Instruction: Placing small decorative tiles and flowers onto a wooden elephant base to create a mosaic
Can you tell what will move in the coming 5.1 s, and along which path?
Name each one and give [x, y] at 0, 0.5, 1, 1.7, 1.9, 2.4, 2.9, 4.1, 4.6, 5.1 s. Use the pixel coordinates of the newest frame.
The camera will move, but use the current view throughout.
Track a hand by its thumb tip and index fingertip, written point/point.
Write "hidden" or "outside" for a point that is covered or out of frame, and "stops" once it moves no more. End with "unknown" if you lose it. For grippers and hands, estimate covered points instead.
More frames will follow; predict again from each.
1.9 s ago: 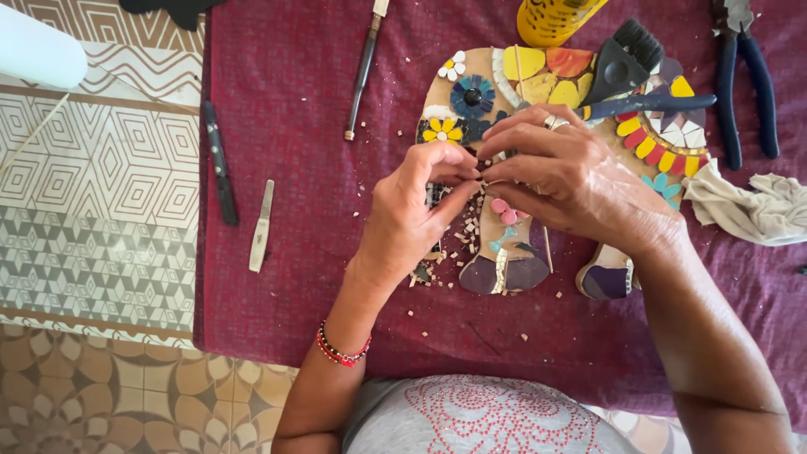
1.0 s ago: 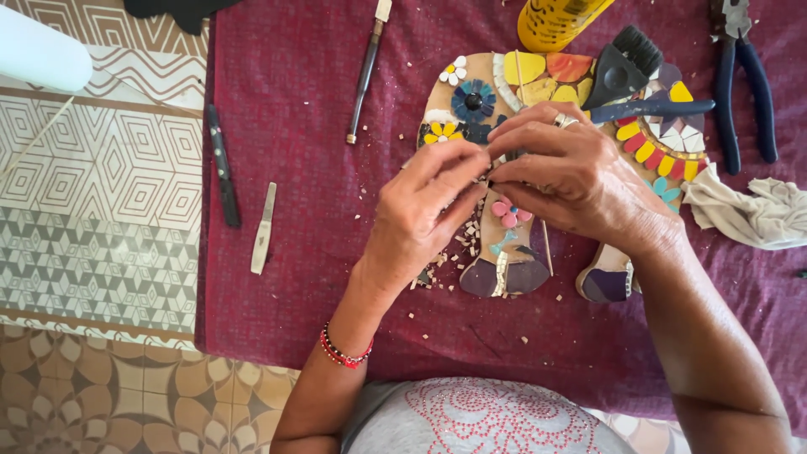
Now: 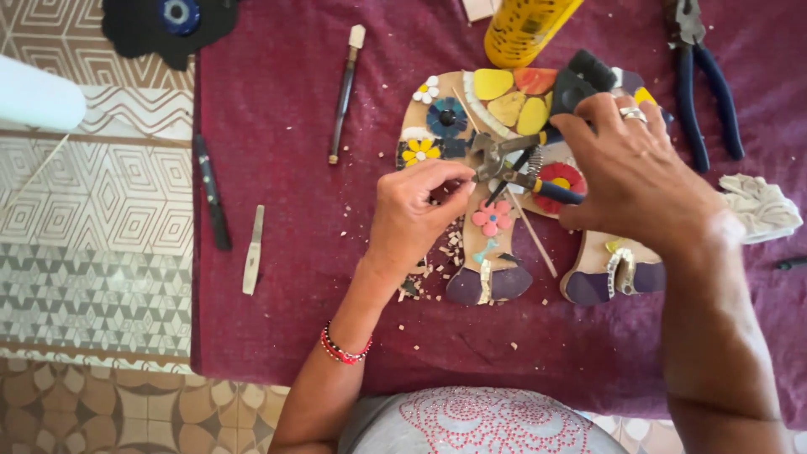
tile nippers with blue and yellow handles: [530, 164] [546, 156] [554, 149] [513, 196] [517, 197] [511, 179] [551, 187] [548, 185] [553, 186] [573, 143]
small dark tile piece: [474, 180] [435, 186] [453, 203] [481, 230] [472, 228] [456, 228] [443, 218] [445, 203] stops
left hand: [468, 181]/[472, 177] [434, 196]/[433, 182] [446, 215]/[446, 206] [484, 231]/[479, 228] [476, 233]/[468, 228] [458, 231]/[454, 218] [441, 224]/[439, 217] [442, 210]/[443, 200] stops
right hand: [548, 219]/[554, 122] [569, 180]/[576, 134] [570, 202]/[550, 99] [535, 245]/[490, 167] [544, 241]/[508, 166] [543, 204]/[533, 173] [596, 213]/[563, 162] [602, 203]/[566, 174] [587, 211]/[575, 183] [611, 198]/[601, 135]

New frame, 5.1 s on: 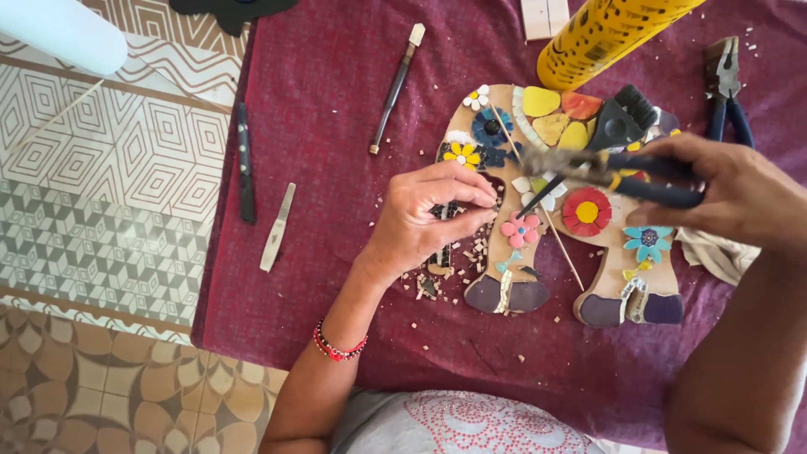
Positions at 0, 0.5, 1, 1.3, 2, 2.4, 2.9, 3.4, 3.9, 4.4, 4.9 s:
tile nippers with blue and yellow handles: [603, 172] [608, 148] [590, 153] [591, 158] [624, 147] stops
small dark tile piece: [496, 208] [498, 211] [524, 196] [574, 179] [509, 118] [479, 127] [479, 135] stops
left hand: [495, 211]/[492, 205] [496, 216]/[489, 217] [527, 201]/[520, 202] [574, 181]/[565, 183] [512, 119]/[506, 116] [431, 136]/[460, 93] [452, 138]/[459, 77] [445, 146]/[463, 80] stops
right hand: [636, 227]/[634, 167] [631, 230]/[660, 129] [606, 254]/[661, 145] [597, 246]/[647, 141] [516, 111]/[520, 107] [478, 125]/[488, 123] [478, 133]/[487, 132] [476, 135]/[483, 132] [490, 131]/[484, 129] [485, 147]/[483, 144] [484, 144]/[481, 138]

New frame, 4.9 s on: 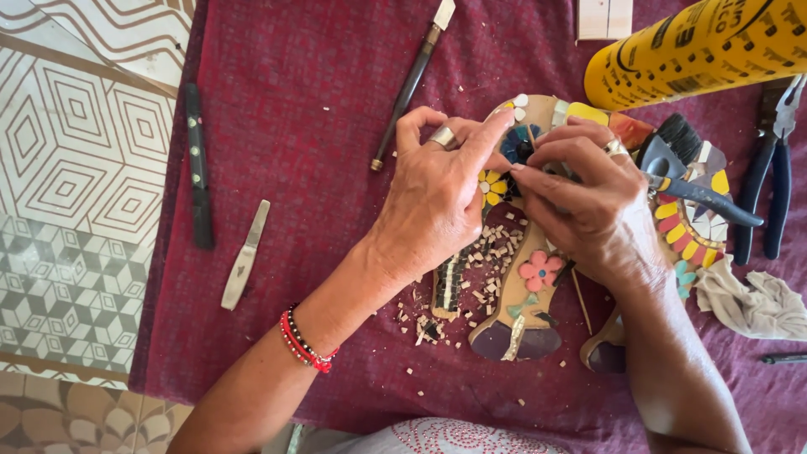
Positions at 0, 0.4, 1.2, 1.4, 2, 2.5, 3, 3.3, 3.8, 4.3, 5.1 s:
left hand: [458, 173]/[509, 111] [461, 174]/[509, 109] [466, 180]/[511, 106] [469, 183]/[510, 107] [472, 178]/[507, 101] [467, 176]/[508, 103] [491, 163]/[532, 109] [495, 165]/[563, 121] [479, 154]/[502, 95] [478, 151]/[505, 97] [491, 162]/[517, 101]
right hand: [516, 179]/[516, 174] [516, 181]/[514, 176] [519, 161]/[522, 182] [526, 163]/[517, 181] [509, 184]/[511, 175] [514, 183]/[523, 174] [528, 170]/[517, 165] [540, 168]/[538, 187] [518, 186]/[515, 172] [534, 163]/[524, 180] [535, 172]/[520, 178]

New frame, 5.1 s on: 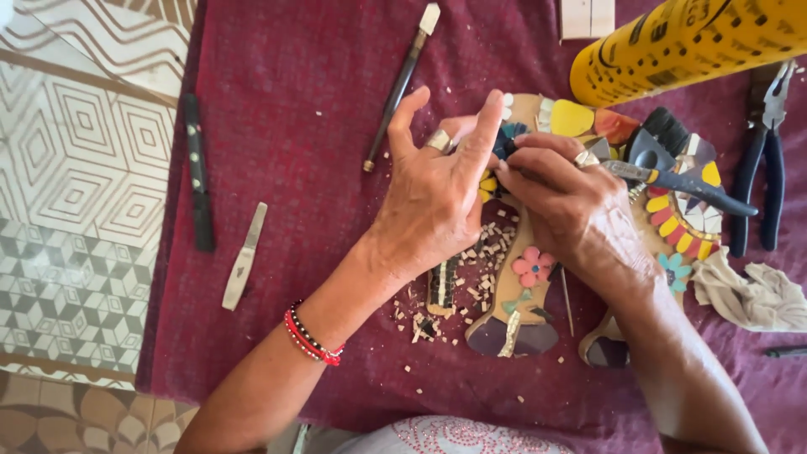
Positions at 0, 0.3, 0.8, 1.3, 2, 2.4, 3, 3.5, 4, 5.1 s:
tile nippers with blue and yellow handles: [646, 179] [646, 179] [646, 179] [646, 179] [646, 179] [646, 179] [646, 179] [646, 179] [620, 189] [658, 185]
small dark tile piece: hidden hidden hidden hidden hidden hidden hidden hidden [561, 165] [562, 192]
left hand: [477, 159]/[494, 98] [461, 155]/[482, 89] [470, 171]/[494, 99] [494, 164]/[503, 98] [471, 151]/[530, 125] [469, 155]/[552, 126] [469, 149]/[540, 138] [498, 149]/[539, 121] [554, 166]/[528, 129] [551, 203]/[569, 182]
right hand: [520, 167]/[505, 174] [512, 180]/[504, 171] [514, 173]/[502, 175] [517, 178]/[513, 170] [552, 174]/[545, 176] [555, 171]/[549, 166] [527, 183]/[507, 182] [522, 191]/[507, 184] [625, 224]/[659, 152] [693, 232]/[685, 194]

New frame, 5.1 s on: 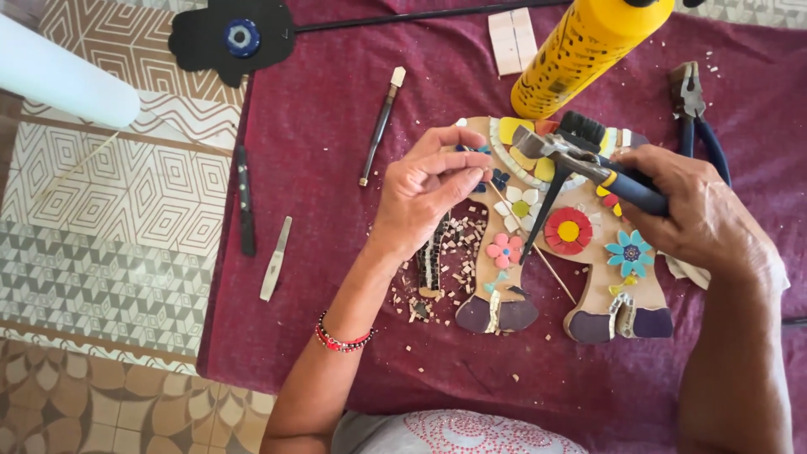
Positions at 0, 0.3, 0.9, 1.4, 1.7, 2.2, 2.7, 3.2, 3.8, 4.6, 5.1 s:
tile nippers with blue and yellow handles: [595, 172] [587, 176] [580, 183] [566, 191] [563, 192] [563, 190] [563, 190] [567, 190] [562, 189] [565, 191] [552, 201]
left hand: [479, 178]/[486, 160] [479, 181]/[484, 159] [479, 183]/[490, 169] [491, 187]/[499, 170] [491, 181]/[497, 166] [486, 178]/[492, 165] [486, 183]/[494, 169] [491, 184]/[496, 167] [490, 185]/[495, 170] [480, 220]/[475, 219] [464, 224]/[477, 222]
right hand: [619, 200]/[608, 171] [608, 205]/[600, 173] [611, 213]/[597, 186] [596, 218]/[578, 186] [589, 217]/[574, 186] [592, 217]/[577, 190] [588, 218]/[585, 198] [590, 217]/[576, 189] [586, 220]/[574, 180] [593, 219]/[590, 192] [618, 233]/[579, 194]

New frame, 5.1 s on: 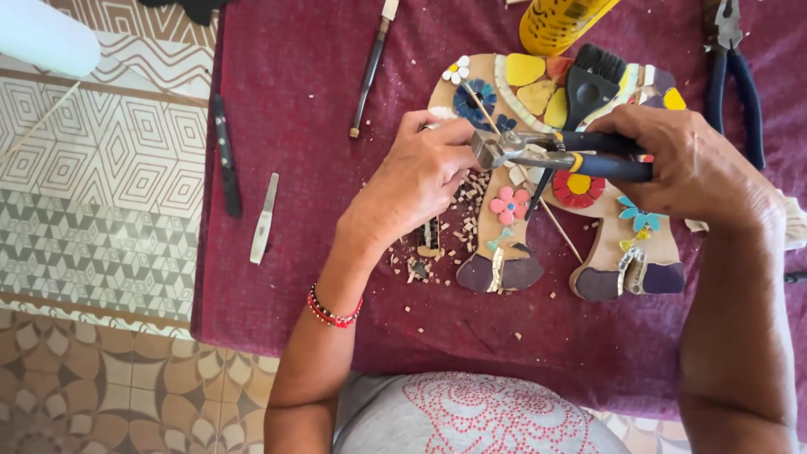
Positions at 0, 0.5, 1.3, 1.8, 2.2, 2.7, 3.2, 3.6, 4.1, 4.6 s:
tile nippers with blue and yellow handles: [562, 151] [560, 149] [566, 145] [567, 147] [579, 141] [586, 139] [582, 144] [579, 147] stops
left hand: [466, 177]/[481, 174] [487, 182]/[470, 181] [457, 188]/[466, 192] [480, 195]/[464, 205] [498, 173]/[492, 173] [483, 148]/[494, 122] [493, 146]/[501, 124] [495, 142]/[499, 122] stops
right hand: [635, 184]/[594, 141] [632, 181]/[585, 139] [620, 171]/[587, 133] [625, 176]/[587, 132] [624, 170]/[608, 138] [627, 169]/[613, 136] [610, 176]/[598, 146] [603, 178]/[589, 153] stops

